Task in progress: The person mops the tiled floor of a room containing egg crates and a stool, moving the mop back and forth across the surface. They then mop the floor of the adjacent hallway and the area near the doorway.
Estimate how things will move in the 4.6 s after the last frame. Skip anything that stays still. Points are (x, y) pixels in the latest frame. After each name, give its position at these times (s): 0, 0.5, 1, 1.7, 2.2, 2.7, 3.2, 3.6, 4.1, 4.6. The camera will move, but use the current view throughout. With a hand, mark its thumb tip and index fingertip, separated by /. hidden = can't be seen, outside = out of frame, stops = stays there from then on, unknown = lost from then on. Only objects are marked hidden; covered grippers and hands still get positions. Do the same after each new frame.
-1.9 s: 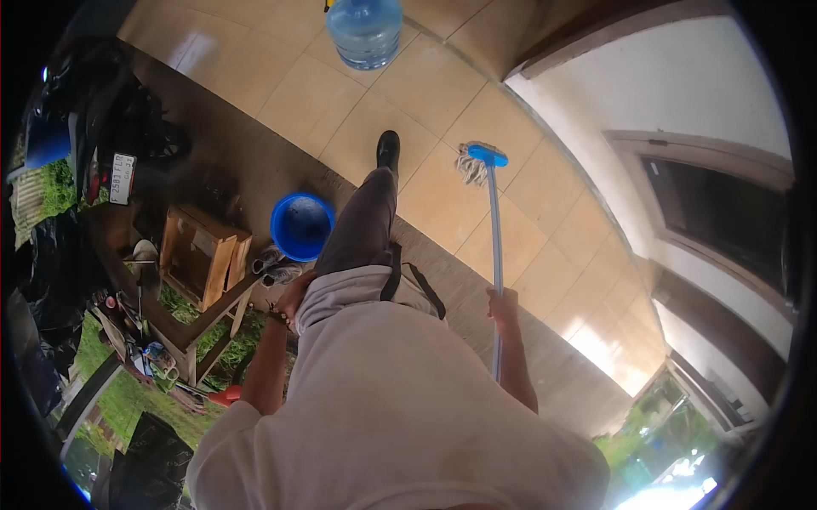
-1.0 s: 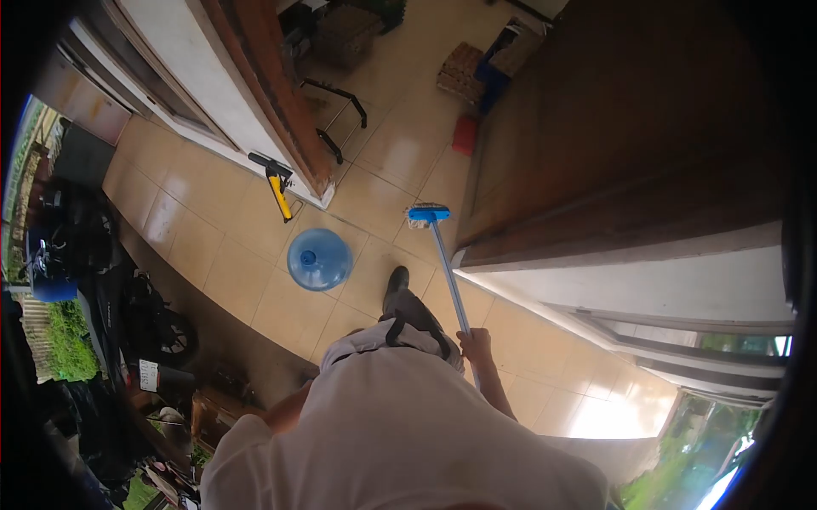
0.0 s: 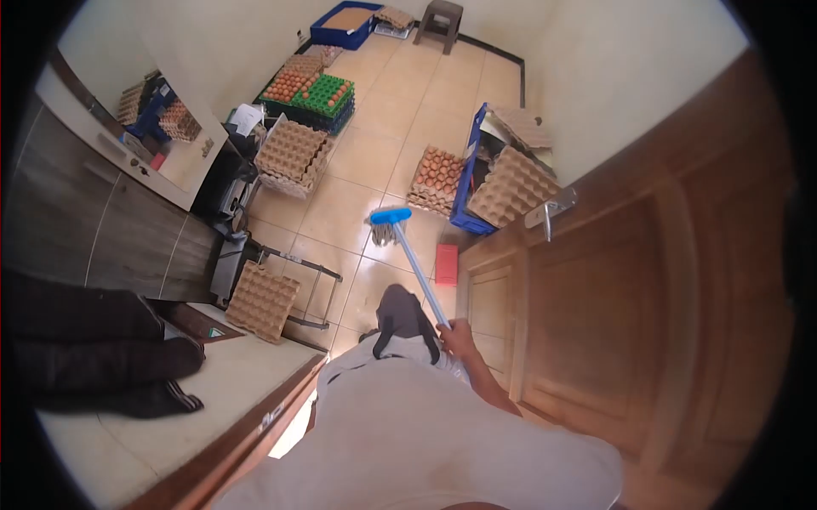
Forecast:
string mop with blue head and long handle: (411, 261) (413, 136) (398, 58) (392, 41) (397, 49) (383, 40) (371, 36) (364, 37) (369, 39) (360, 36)
left hand: (329, 327)/(334, 327) (328, 213)/(332, 220) (325, 129)/(329, 137) (375, 58)/(373, 61) (409, 67)/(414, 68) (393, 57)/(392, 57) (383, 57)/(382, 57) (376, 55)/(374, 54) (382, 60)/(381, 60) (371, 53)/(368, 52)
right hand: (440, 326)/(443, 335) (427, 169)/(431, 177) (400, 66)/(402, 70) (448, 45)/(448, 51) (456, 29)/(457, 33) (432, 13)/(433, 19) (413, 4)/(415, 8) (405, 12)/(408, 16) (408, 8)/(411, 13) (399, 10)/(399, 17)

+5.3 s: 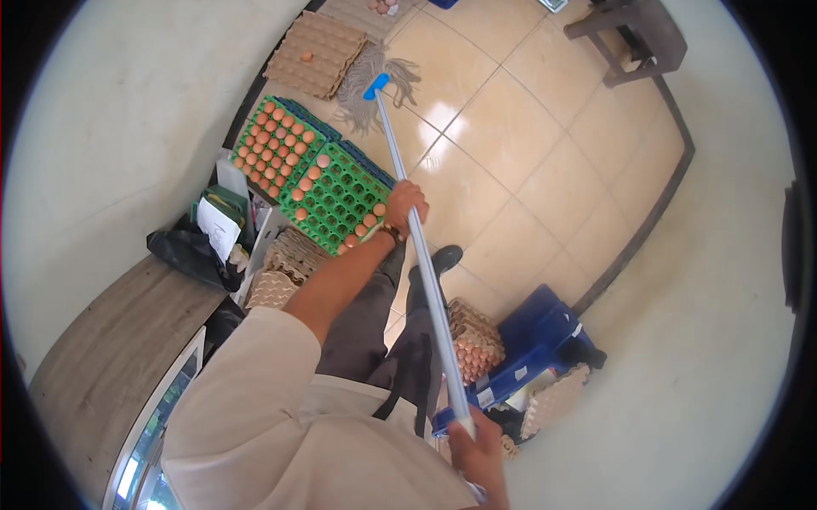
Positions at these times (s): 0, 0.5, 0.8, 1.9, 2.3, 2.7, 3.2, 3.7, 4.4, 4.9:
string mop with blue head and long handle: (401, 176) (395, 170) (448, 251) (477, 167) (459, 215) (476, 135) (515, 125) (536, 120) (540, 61) (531, 58)
left hand: (423, 204)/(415, 208) (419, 198)/(411, 202) (473, 286)/(465, 288) (467, 198)/(463, 194) (452, 269)/(449, 266) (450, 163)/(451, 163) (493, 116)/(509, 102) (517, 169)/(518, 163) (521, 85)/(526, 65) (494, 160)/(497, 169)
right hand: (451, 424)/(447, 413) (447, 409)/(444, 399) (512, 476)/(511, 464) (469, 381)/(452, 375) (467, 447)/(456, 439) (468, 350)/(451, 348) (506, 253)/(489, 251) (522, 298)/(503, 299) (549, 156)/(532, 149) (518, 133)/(515, 139)

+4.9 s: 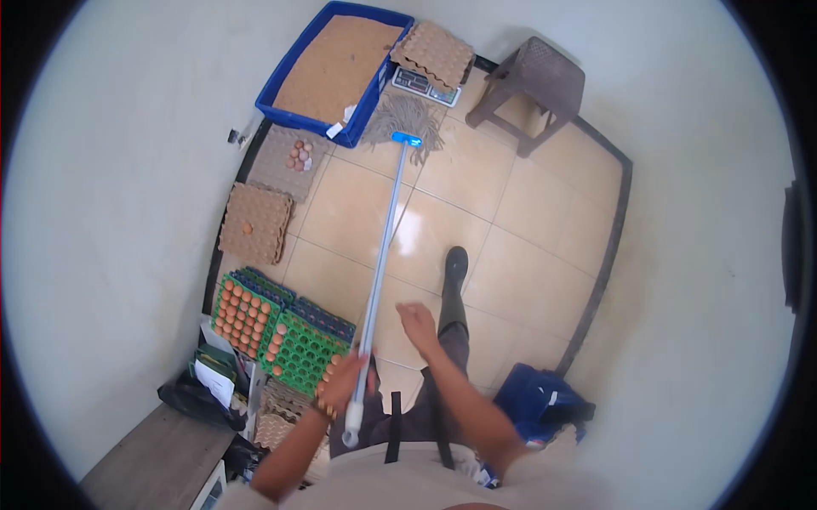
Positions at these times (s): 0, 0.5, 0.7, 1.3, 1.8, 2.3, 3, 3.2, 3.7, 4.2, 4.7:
string mop with blue head and long handle: (386, 246) (411, 157) (419, 160) (420, 162) (422, 154) (446, 183) (449, 175) (452, 194) (456, 188) (454, 184) (444, 198)
left hand: (365, 356)/(375, 355) (422, 307)/(433, 324) (446, 322)/(460, 342) (457, 337)/(464, 357) (473, 298)/(482, 321) (466, 353)/(470, 373) (473, 325)/(476, 348) (480, 369)/(481, 391) (479, 352)/(484, 383) (481, 352)/(486, 382) (467, 373)/(475, 400)
right hand: (399, 306)/(404, 304) (401, 169)/(406, 181) (411, 174)/(415, 190) (413, 170)/(414, 187) (413, 166)/(416, 183) (438, 199)/(441, 216) (438, 192)/(439, 210) (444, 211)/(446, 229) (447, 207)/(448, 225) (446, 198)/(447, 216) (437, 217)/(440, 236)

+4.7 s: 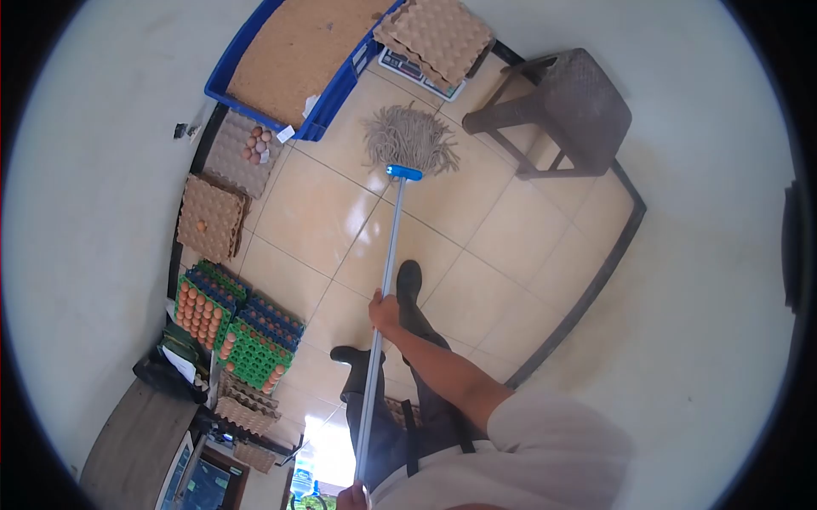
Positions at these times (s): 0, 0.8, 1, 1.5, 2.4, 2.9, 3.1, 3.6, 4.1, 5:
string mop with blue head and long handle: (388, 272) (394, 206) (392, 197) (368, 191) (329, 239) (318, 241) (328, 234) (380, 232) (340, 235) (384, 269)
left hand: (358, 472)/(364, 486) (353, 416)/(354, 429) (364, 411)/(364, 428) (350, 403)/(352, 419) (249, 378)/(249, 395) (236, 370)/(231, 377) (291, 383)/(290, 397) (373, 407)/(364, 412) (285, 395)/(280, 401) (355, 467)/(350, 469)
right hand: (377, 289)/(378, 307) (384, 212)/(384, 227) (381, 203)/(381, 220) (358, 194)/(361, 209) (354, 195)/(351, 207) (349, 195)/(349, 202) (346, 183)/(350, 192) (375, 188)/(377, 202) (353, 184)/(355, 191) (374, 279)/(384, 287)

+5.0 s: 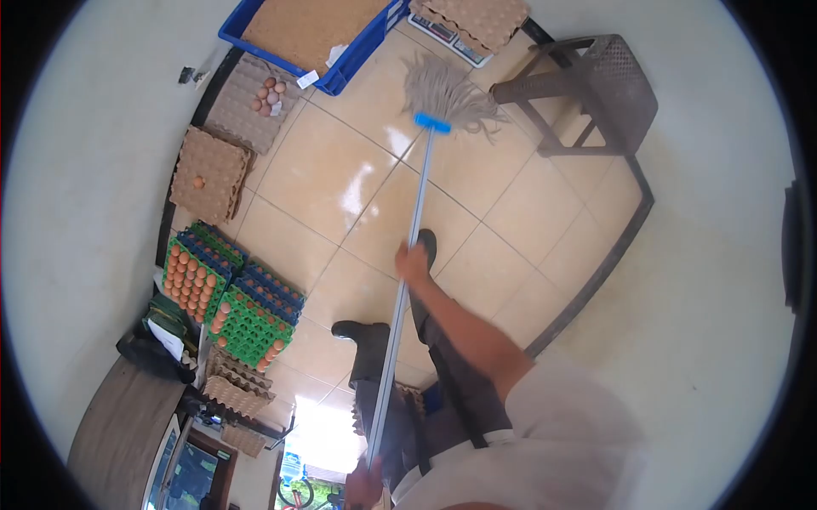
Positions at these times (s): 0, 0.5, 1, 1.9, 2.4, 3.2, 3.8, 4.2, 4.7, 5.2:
string mop with blue head and long handle: (416, 227) (410, 153) (429, 214) (447, 274) (468, 253) (464, 261) (468, 258) (483, 240) (519, 212) (423, 279)
left hand: (379, 458)/(369, 460) (385, 392)/(382, 406) (366, 449)/(360, 461) (389, 488)/(378, 492) (405, 475)/(395, 485) (397, 479)/(386, 485) (407, 473)/(395, 479) (395, 449)/(383, 455) (439, 401)/(425, 418) (372, 489)/(371, 499)
right hand: (401, 241)/(409, 251) (393, 160)/(398, 171) (407, 232)/(415, 235) (419, 300)/(430, 298) (440, 271)/(449, 269) (439, 284)/(449, 281) (443, 288)/(452, 286) (457, 252)/(467, 254) (490, 213)/(497, 216) (395, 302)/(407, 296)

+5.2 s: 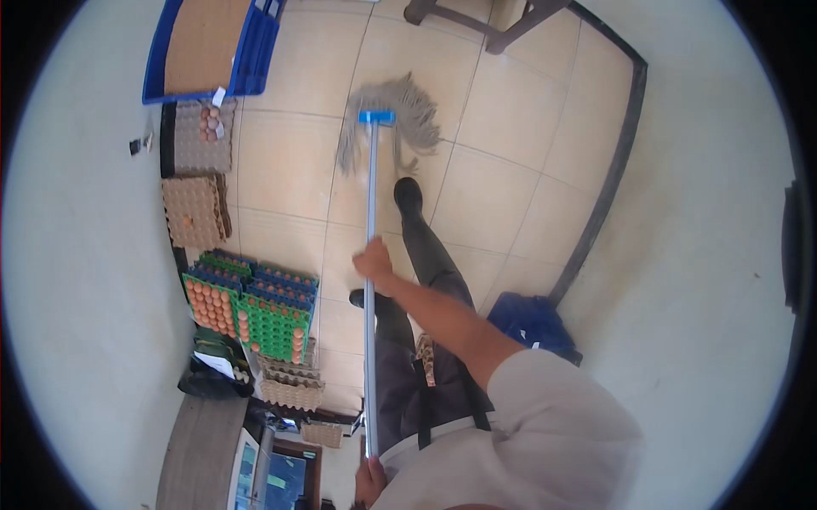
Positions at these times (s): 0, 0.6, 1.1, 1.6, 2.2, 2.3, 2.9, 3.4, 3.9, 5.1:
string mop with blue head and long handle: (371, 223) (361, 257) (360, 227) (361, 231) (341, 316) (337, 335) (364, 330) (415, 251) (488, 185) (572, 138)
left hand: (371, 458)/(380, 470) (345, 448)/(353, 466) (351, 443)/(368, 462) (366, 439)/(383, 455) (367, 489)/(378, 500) (367, 499)/(373, 503) (356, 474)/(361, 482) (395, 443)/(384, 442) (437, 395)/(437, 411) (549, 329)/(549, 358)
right hand: (359, 257)/(374, 246) (353, 264)/(364, 258) (357, 235)/(362, 239) (357, 234)/(360, 240) (342, 333)/(349, 327) (338, 346)/(345, 340) (363, 334)/(381, 317) (400, 253)/(418, 240) (463, 189)/(476, 181) (543, 143)/(550, 142)

